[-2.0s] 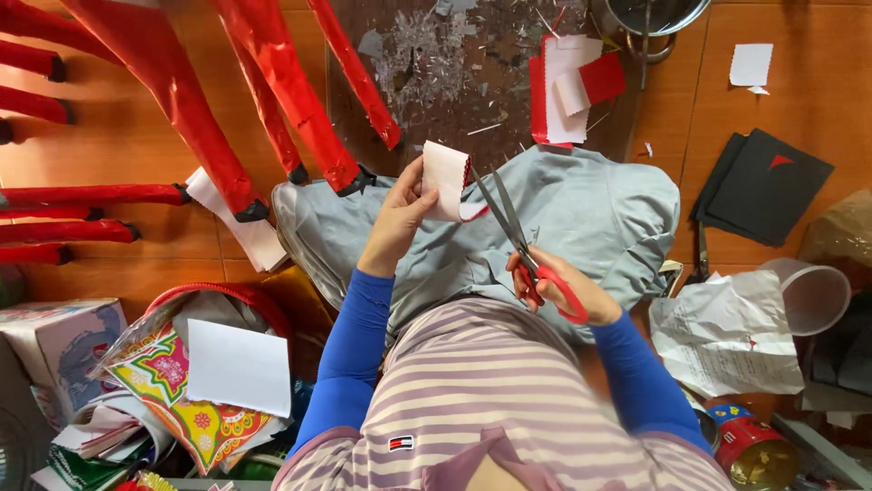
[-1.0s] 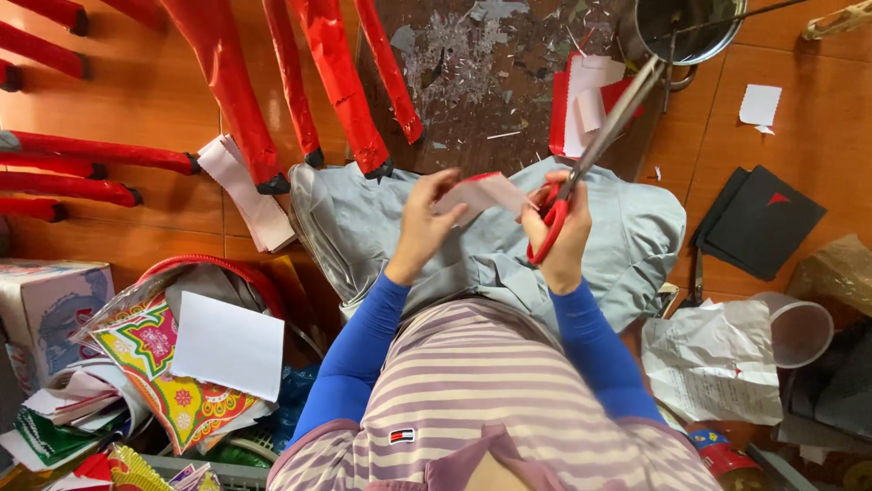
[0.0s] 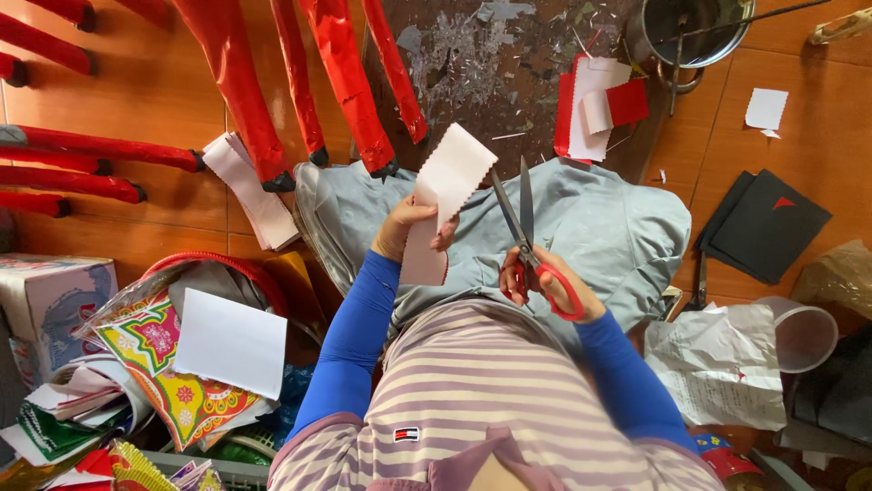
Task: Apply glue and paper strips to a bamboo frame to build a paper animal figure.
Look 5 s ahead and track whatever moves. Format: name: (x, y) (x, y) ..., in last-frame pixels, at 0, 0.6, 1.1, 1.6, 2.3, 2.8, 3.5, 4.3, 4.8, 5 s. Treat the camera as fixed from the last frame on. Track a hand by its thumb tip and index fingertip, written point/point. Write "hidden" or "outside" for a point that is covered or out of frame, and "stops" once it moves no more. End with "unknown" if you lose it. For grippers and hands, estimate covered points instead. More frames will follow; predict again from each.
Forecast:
red-handled scissors: (529, 255) (612, 102) (623, 121) stops
red and white paper strip: (439, 202) (430, 205) (476, 204) (529, 115) (467, 120) (461, 127) (455, 118) stops
glue brush: (676, 68) (676, 68) (676, 68) (661, 63) (643, 58) (615, 80) (525, 120) (511, 123) stops
left hand: (434, 209)/(455, 202) (436, 199)/(450, 188) (482, 188)/(500, 192) (493, 155)/(493, 144) (457, 157)/(451, 151) (451, 160)/(454, 152) (456, 157)/(454, 146) stops
right hand: (555, 275)/(507, 266) (601, 123)/(611, 113) (536, 161)/(501, 166) (613, 68)/(647, 26) (638, 110)/(631, 97) (612, 126)/(616, 117) (552, 158)/(540, 150) (536, 158)/(531, 151) stops

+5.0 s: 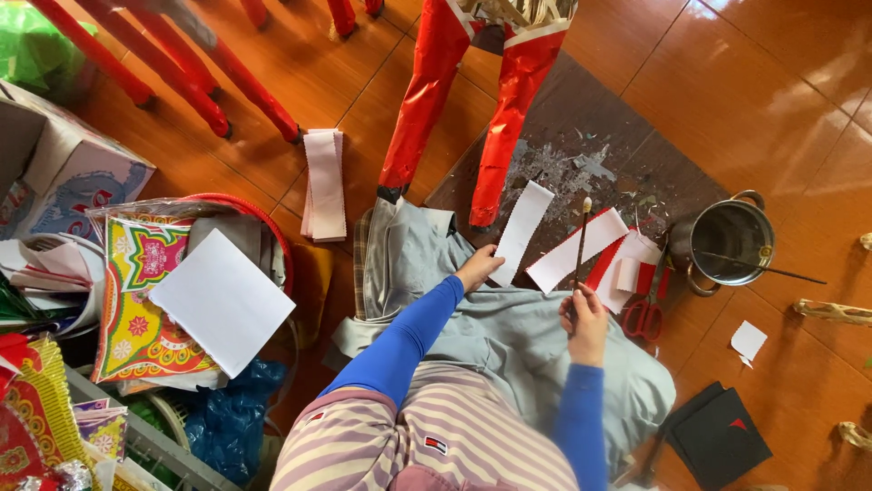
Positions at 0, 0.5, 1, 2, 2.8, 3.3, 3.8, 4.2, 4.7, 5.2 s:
red and white paper strip: (519, 233) (523, 231) (516, 236) (517, 235) (521, 237) (548, 249) (551, 265) (571, 272) (571, 275) (546, 243)
glue brush: (580, 254) (579, 254) (547, 228) (546, 281) (723, 263) (717, 276) stops
bamboo animal frame with red legs: (488, 57) (488, 57) (488, 57) (488, 57) (488, 57) (488, 57) (488, 57) (488, 57) (478, 71) (499, 76)
grey cloth: (497, 330) (497, 330) (497, 330) (497, 330) (497, 330) (497, 330) (484, 313) (484, 313) (503, 328) (503, 328)
left hand: (507, 257)/(510, 249) (509, 255)/(510, 246) (505, 262)/(508, 258) (496, 261)/(505, 263) (501, 256)/(512, 259) (478, 234)/(479, 232) (381, 211)/(373, 214) (351, 214)/(338, 213) (480, 192)/(486, 167) (491, 245)/(472, 185)
right hand: (578, 291)/(574, 283) (574, 292)/(573, 283) (562, 256)/(556, 240) (551, 327)/(553, 307) (695, 292)/(712, 281) (549, 261)/(553, 252) (560, 274)/(562, 265) (575, 278)/(580, 270) (577, 281)/(581, 274) (559, 255)/(562, 247)

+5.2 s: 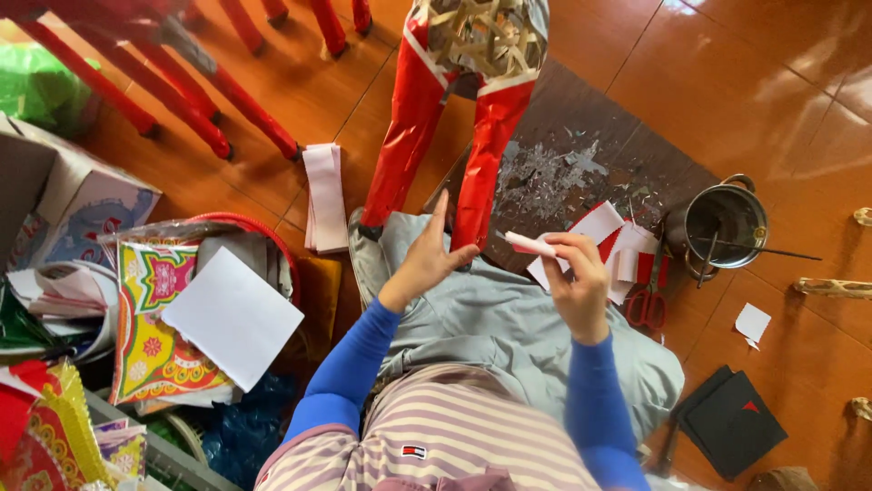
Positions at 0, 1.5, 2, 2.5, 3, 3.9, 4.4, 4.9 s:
red and white paper strip: (533, 245) (481, 90) (481, 84) (485, 87) (474, 77) stops
red and white paper strip: hidden hidden hidden hidden (584, 245) (525, 232) stops
bamboo animal frame with red legs: (466, 82) (487, 74) (486, 68) (489, 70) (490, 80) stops
left hand: (479, 251)/(453, 193) (401, 52)/(413, 66) (407, 53)/(429, 55) (404, 55)/(426, 37) (465, 278)/(487, 275) (502, 259)/(510, 263) (511, 297)/(509, 292) (454, 461)/(463, 462)
right hand: (547, 255)/(550, 247) (560, 97)/(549, 108) (549, 104)/(512, 95) (553, 108)/(567, 71) (534, 267)/(553, 256) (672, 252)/(687, 249) (674, 286)/(712, 275) (584, 289)/(596, 280)

